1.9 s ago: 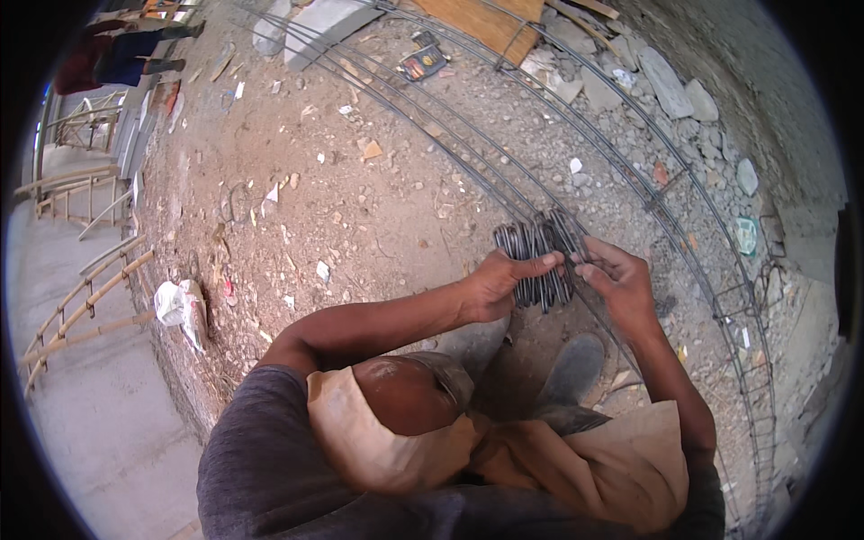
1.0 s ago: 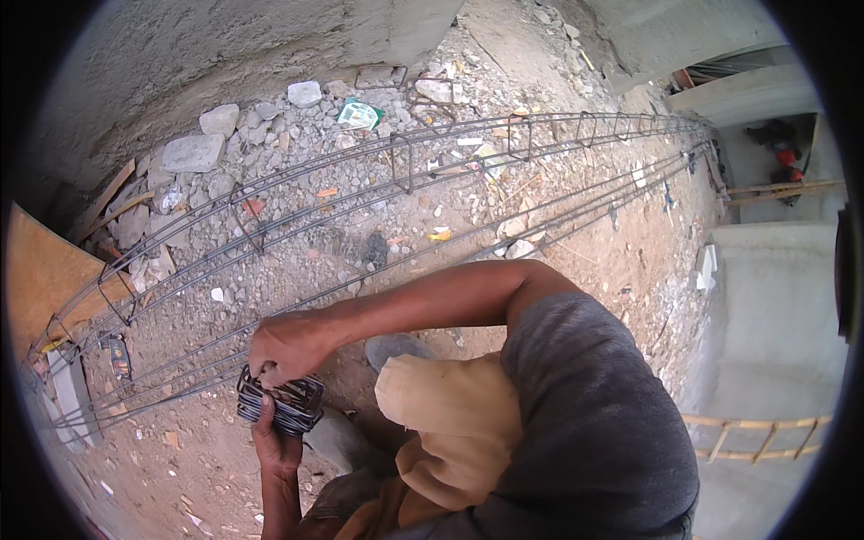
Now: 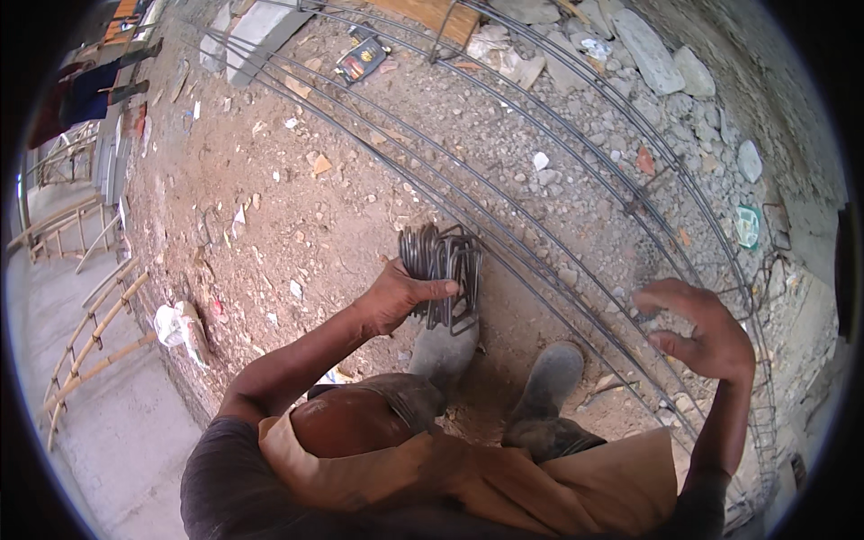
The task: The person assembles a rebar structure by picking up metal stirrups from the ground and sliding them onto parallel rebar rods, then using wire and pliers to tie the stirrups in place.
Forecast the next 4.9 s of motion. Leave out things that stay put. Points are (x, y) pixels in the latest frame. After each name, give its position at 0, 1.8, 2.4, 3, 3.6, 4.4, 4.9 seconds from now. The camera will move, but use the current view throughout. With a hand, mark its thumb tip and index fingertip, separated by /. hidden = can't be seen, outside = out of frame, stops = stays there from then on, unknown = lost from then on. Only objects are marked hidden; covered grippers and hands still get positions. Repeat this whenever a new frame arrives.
large bundle of metal stirrups: (440, 270) hidden hidden hidden (82, 192) (128, 77) (160, 37)
left hand: (455, 286)/(454, 270) (208, 457)/(227, 462) (103, 278)/(115, 290) (96, 283)/(101, 292) (80, 190)/(84, 192) (129, 74)/(131, 76) (160, 36)/(161, 37)
right hand: (661, 341)/(650, 292) outside/(221, 504) (109, 281)/(131, 220) (99, 171)/(127, 127) (94, 125)/(108, 96) (157, 44)/(172, 14) (198, 36)/(203, 14)

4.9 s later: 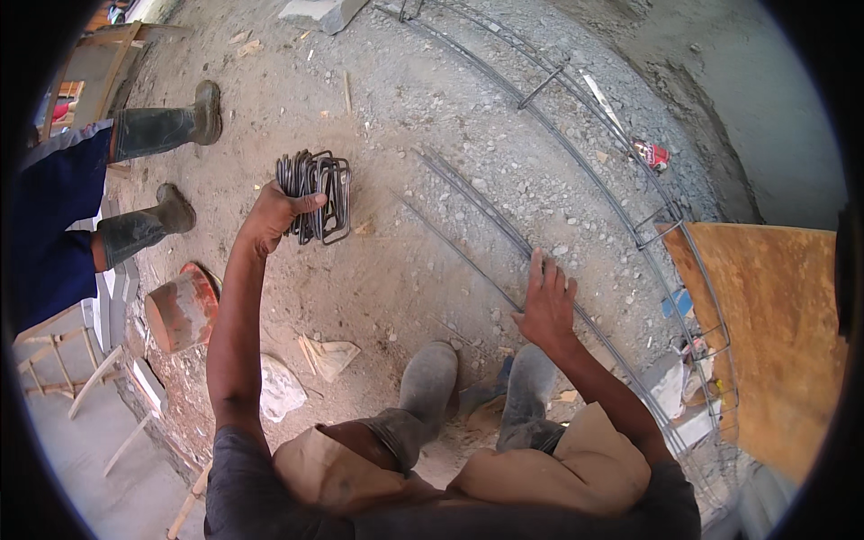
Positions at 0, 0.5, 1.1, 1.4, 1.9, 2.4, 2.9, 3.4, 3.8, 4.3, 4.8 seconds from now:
large bundle of metal stirrups: (315, 196) (351, 157) (388, 170) (409, 181) (455, 229) (497, 271) (503, 278) (538, 308) (590, 359) (580, 342) (577, 338)
bunch of long rebar rods: (607, 351) (539, 279) (538, 277) (539, 278) (535, 276) (539, 282) (642, 399) stops
left hand: (323, 198)/(318, 193) (359, 156)/(355, 147) (400, 177)/(401, 156) (420, 192)/(422, 172) (474, 254)/(457, 220) (510, 289)/(506, 268) (513, 260)/(520, 275) (553, 302)/(558, 310) (603, 324)/(607, 351) (588, 333)/(556, 329) (549, 311)/(561, 275)
right hand: (520, 312)/(539, 253) (534, 296)/(539, 275) (530, 295)/(538, 278) (529, 294)/(536, 275) (528, 296)/(534, 275) (529, 297)/(538, 271) (511, 296)/(509, 277) (536, 311)/(540, 292) (597, 366)/(597, 342) (590, 354)/(584, 336) (581, 347)/(575, 324)

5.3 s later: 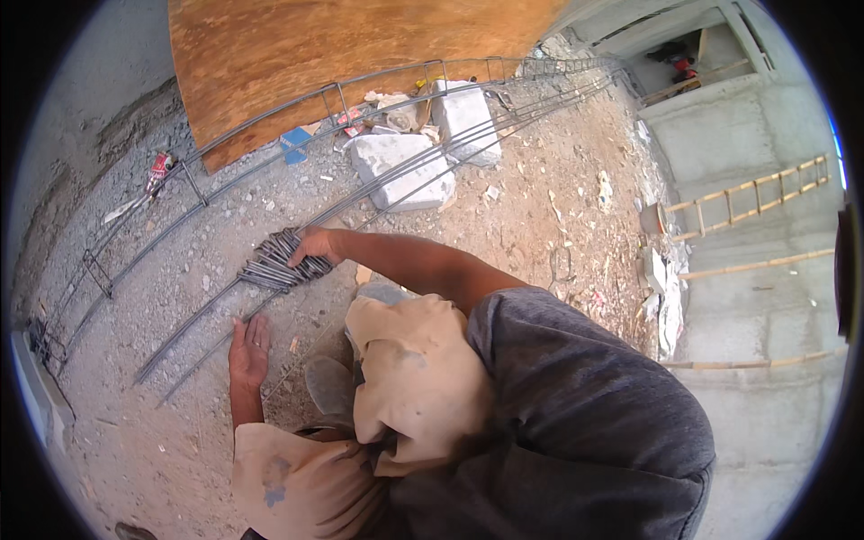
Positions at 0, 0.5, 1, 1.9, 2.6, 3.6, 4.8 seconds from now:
large bundle of metal stirrups: (286, 261) (287, 262) (291, 274) (496, 147) (509, 139) (499, 128) (507, 132)
bunch of long rebar rods: (412, 169) (408, 167) (380, 189) (486, 118) (495, 114) (371, 179) (365, 202)
left hand: (236, 318)/(252, 314) (192, 329)/(209, 295) (190, 346)/(201, 310) (175, 387)/(174, 360) (163, 371)/(161, 349) (182, 341)/(195, 322) (215, 323)/(223, 320)
right hand: (292, 265)/(286, 261) (290, 257)/(281, 262) (288, 284)/(278, 279) (499, 146)/(499, 142) (514, 136)/(522, 129) (487, 130)/(493, 119) (292, 233)/(293, 231)

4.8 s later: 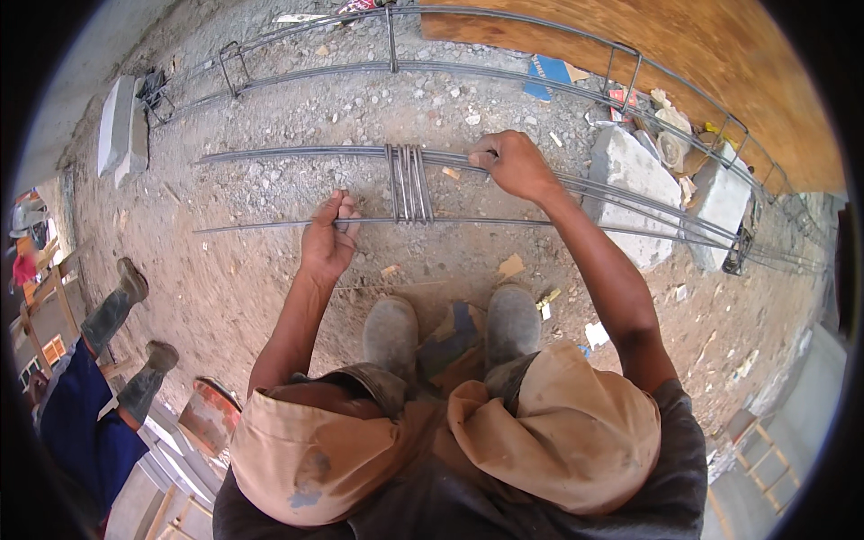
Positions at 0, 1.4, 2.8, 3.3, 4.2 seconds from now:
bunch of long rebar rods: (574, 196) (815, 288) (815, 288) (815, 288) (772, 252)
left hand: (327, 191)/(339, 192) (263, 395)/(290, 326) (498, 535)/(481, 522) (754, 373)/(740, 375) (732, 253)/(731, 252)
right hand: (474, 165)/(477, 163) (660, 478)/(649, 461) (638, 539)/(651, 516) (728, 459)/(726, 452) (742, 250)/(738, 246)

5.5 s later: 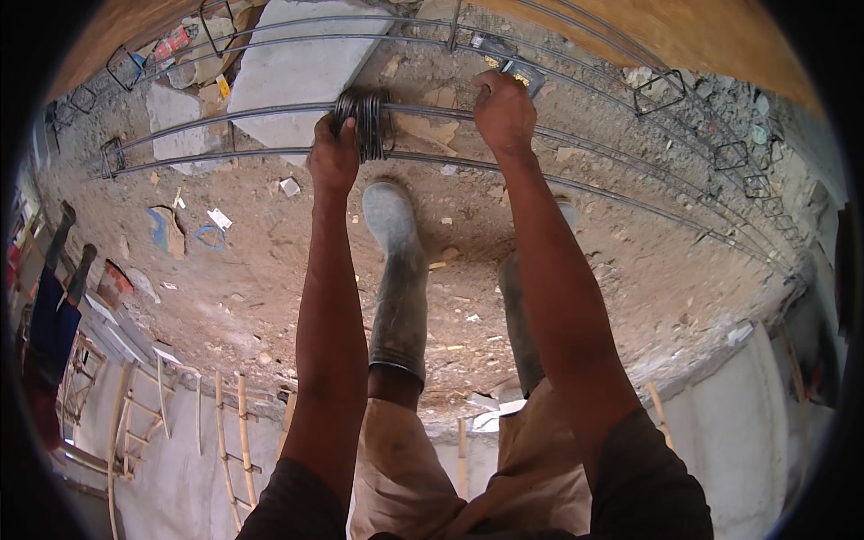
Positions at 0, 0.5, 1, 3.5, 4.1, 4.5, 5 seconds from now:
large bundle of metal stirrups: (363, 126) (367, 124) (371, 122) (684, 200) stops
bunch of long rebar rods: (473, 135) (490, 139) (505, 141) (698, 206) stops
left hand: (355, 116)/(336, 116) (347, 120)/(340, 119) (352, 122)/(345, 117) (347, 166)/(327, 156) (388, 439)/(383, 430) (461, 436)/(461, 429) (497, 420)/(491, 416)
right hand: (481, 97)/(472, 89) (434, 104)/(444, 76) (442, 105)/(447, 94) (608, 291)/(622, 265) (575, 440)/(576, 431) (613, 431)/(614, 424) (699, 377)/(701, 370)

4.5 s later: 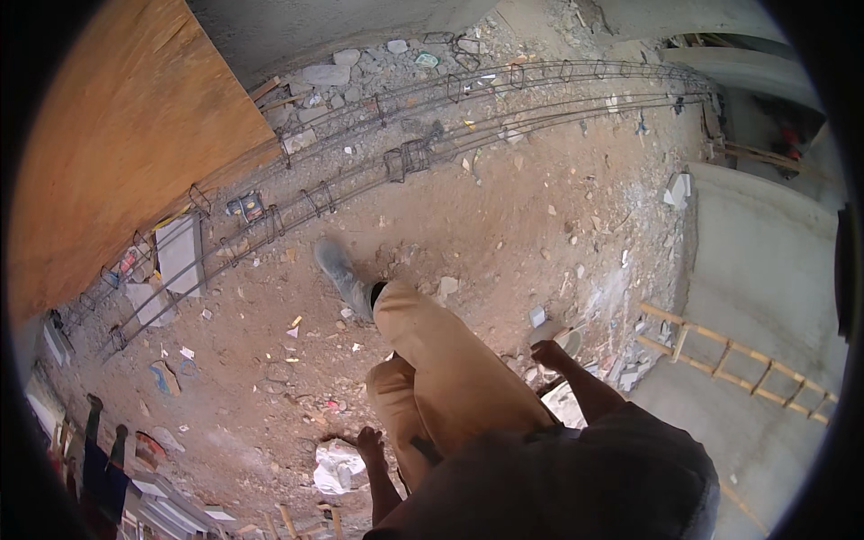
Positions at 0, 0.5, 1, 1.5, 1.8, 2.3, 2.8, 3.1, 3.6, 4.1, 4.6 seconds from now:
large bundle of metal stirrups: (406, 159) (406, 159) (406, 159) (413, 159) (418, 154) (444, 145) (441, 151) (462, 142) (484, 135) (524, 127) (540, 121)
bunch of long rebar rods: (445, 146) (445, 146) (454, 149) (445, 155) (423, 192) (423, 192) (423, 192) (423, 192) (514, 132) (528, 129) (550, 114)
left hand: (370, 427)/(371, 424) (380, 398)/(379, 399) (403, 190)/(374, 184) (415, 170)/(390, 170) (423, 162)/(411, 167) (444, 150)/(439, 155) (443, 154)/(441, 157) (462, 144)/(459, 148) (477, 131)/(473, 136) (520, 127)/(517, 129) (534, 115)/(533, 118)
right hand: (532, 357)/(530, 351) (551, 244)/(550, 238) (460, 149)/(460, 139) (442, 157)/(441, 149) (434, 160)/(433, 155) (447, 161)/(447, 151) (619, 222)/(617, 210) (565, 166)/(560, 170) (541, 119)/(531, 118) (547, 122)/(535, 119) (607, 195)/(601, 195)

